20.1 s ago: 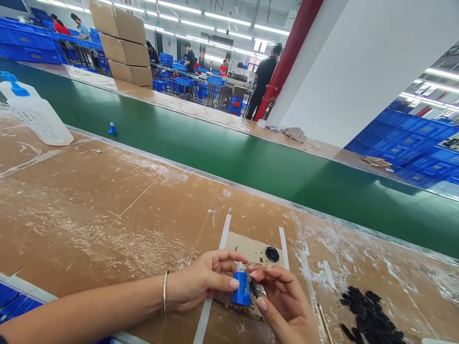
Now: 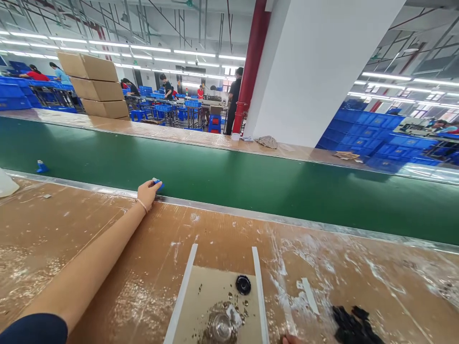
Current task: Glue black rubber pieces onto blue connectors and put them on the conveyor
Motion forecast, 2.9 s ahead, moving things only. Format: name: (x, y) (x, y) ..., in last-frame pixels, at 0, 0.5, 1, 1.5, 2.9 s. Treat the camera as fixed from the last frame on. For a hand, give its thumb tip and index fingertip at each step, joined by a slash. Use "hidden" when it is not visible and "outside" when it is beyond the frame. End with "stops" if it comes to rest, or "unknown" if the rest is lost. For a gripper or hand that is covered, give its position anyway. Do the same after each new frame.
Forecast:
blue connector with clear tip: (157, 183) (166, 259) (173, 281) (174, 286) outside
small black rubber piece: hidden hidden outside (220, 334) hidden
left hand: (161, 181)/(161, 183) (168, 259)/(174, 250) (175, 279)/(183, 270) (176, 288)/(187, 277) outside/(199, 324)

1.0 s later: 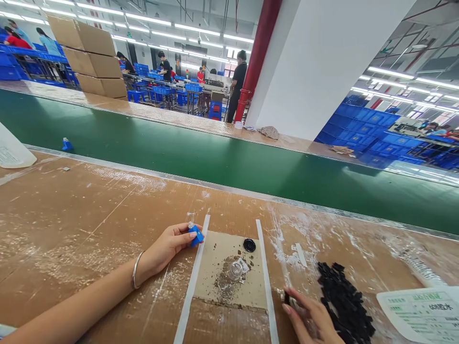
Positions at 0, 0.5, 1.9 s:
blue connector with clear tip: (195, 235) (196, 239) (211, 284)
small black rubber piece: (287, 298) (235, 269) hidden
left hand: (198, 233)/(202, 229) (200, 238)/(205, 234) (210, 285)/(220, 261)
right hand: (283, 303)/(283, 285) (242, 275)/(238, 256) unknown

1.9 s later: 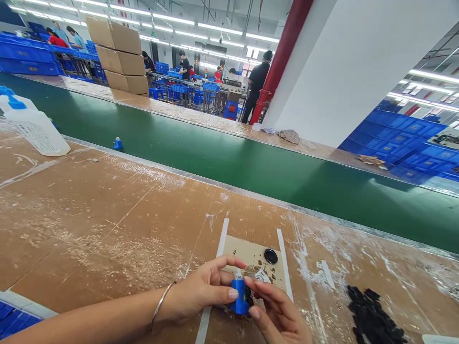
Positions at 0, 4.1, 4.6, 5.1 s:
blue connector with clear tip: hidden (163, 164) (172, 159) (195, 182)
left hand: (240, 297)/(245, 269) (34, 309)/(37, 294) (177, 160)/(171, 155) (196, 181)/(195, 181)

